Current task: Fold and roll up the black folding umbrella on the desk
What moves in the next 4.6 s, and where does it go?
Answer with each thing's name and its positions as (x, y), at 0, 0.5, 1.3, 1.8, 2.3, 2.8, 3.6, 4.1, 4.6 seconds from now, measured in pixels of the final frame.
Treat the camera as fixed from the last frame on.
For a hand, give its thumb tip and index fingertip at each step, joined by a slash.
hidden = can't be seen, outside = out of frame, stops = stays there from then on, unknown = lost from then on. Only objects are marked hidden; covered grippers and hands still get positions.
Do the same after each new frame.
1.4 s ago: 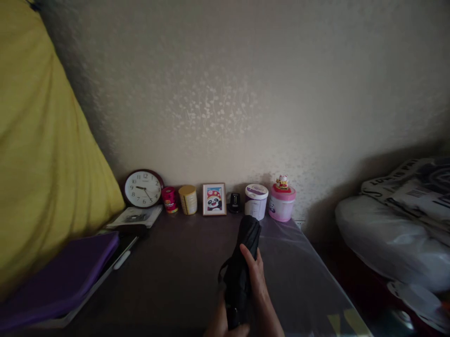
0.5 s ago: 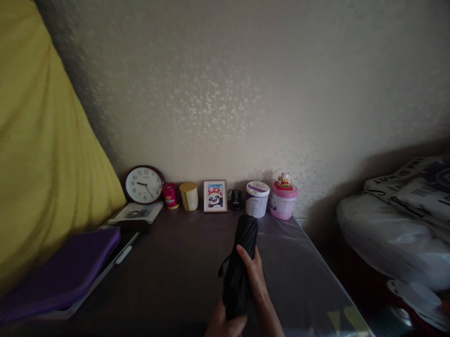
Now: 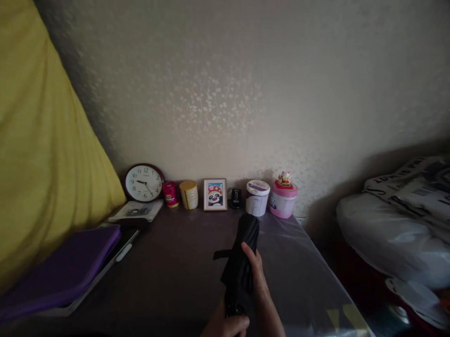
black folding umbrella: (240, 265) (240, 266) (229, 262) (228, 261) (230, 265) (229, 266) (227, 266) (226, 263) (225, 262)
left hand: (246, 320)/(247, 303) (241, 315)/(237, 283) (227, 306)/(213, 272) unknown
right hand: (246, 246)/(242, 242) (243, 246)/(241, 242) (232, 251)/(230, 244) (240, 260)/(238, 264) (236, 259)/(233, 263) (231, 256)/(230, 258) (241, 257)/(238, 258) (220, 260)/(222, 253) (226, 255)/(224, 258)

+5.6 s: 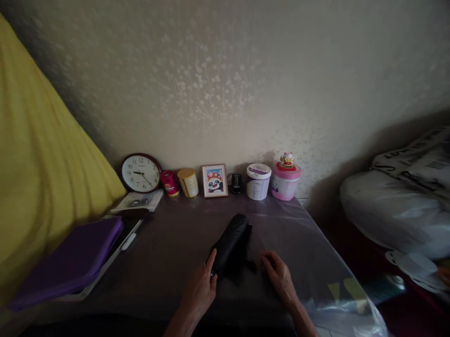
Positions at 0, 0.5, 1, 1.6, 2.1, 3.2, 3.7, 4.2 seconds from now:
black folding umbrella: (229, 244) (225, 242) (226, 244) (224, 242) (220, 239) (243, 241) (240, 243) (237, 244)
left hand: (213, 274)/(214, 250) (208, 264)/(207, 247) (210, 267)/(206, 250) (208, 270)/(206, 246) (205, 269)/(202, 241) (217, 280)/(207, 296) unknown

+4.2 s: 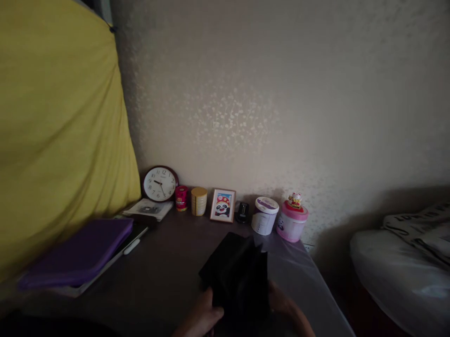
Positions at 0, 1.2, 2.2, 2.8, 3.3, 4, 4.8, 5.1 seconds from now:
black folding umbrella: (236, 277) (246, 289) (247, 286) (247, 285) (246, 287) (247, 284) stops
left hand: (223, 310)/(225, 293) (226, 329)/(229, 288) (227, 336)/(241, 294) outside/(235, 294) outside/(232, 294) (232, 325)/(229, 290) stops

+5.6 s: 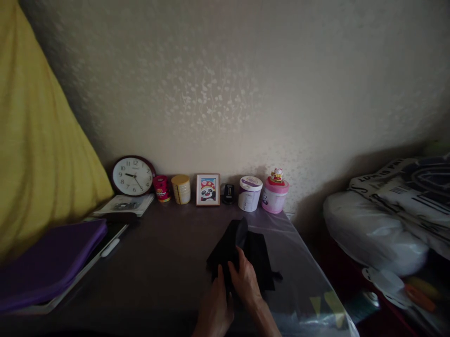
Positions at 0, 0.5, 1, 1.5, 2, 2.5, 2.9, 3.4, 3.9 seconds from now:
right hand: (233, 262)/(235, 246) (227, 265)/(222, 254) (227, 274)/(220, 279) (227, 257)/(219, 256) (234, 225)/(231, 224) (265, 243)/(264, 240) (257, 262)/(260, 252) (237, 251)/(238, 239) (221, 256)/(220, 243)

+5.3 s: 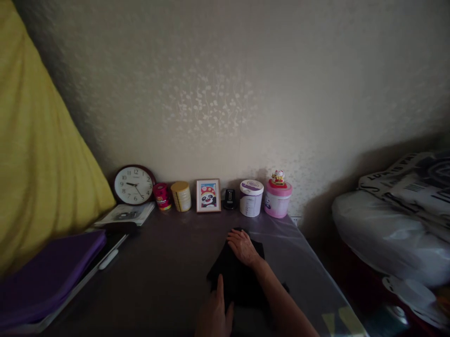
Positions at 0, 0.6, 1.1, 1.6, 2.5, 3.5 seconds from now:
right hand: (230, 243)/(226, 241) (264, 240)/(262, 238) (260, 248)/(259, 249) (254, 239)/(251, 239) (225, 236)/(228, 232) (225, 248)/(220, 244)

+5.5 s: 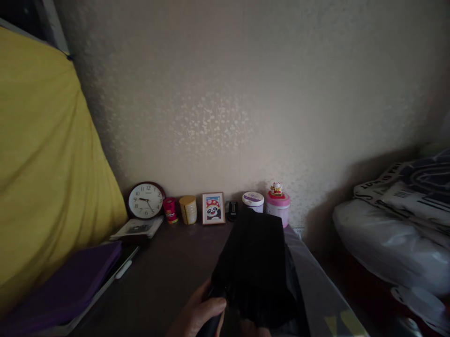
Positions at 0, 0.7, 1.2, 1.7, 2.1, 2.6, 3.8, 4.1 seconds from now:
black folding umbrella: (250, 266) (234, 275) (237, 277) (237, 276) (234, 274) (234, 276) stops

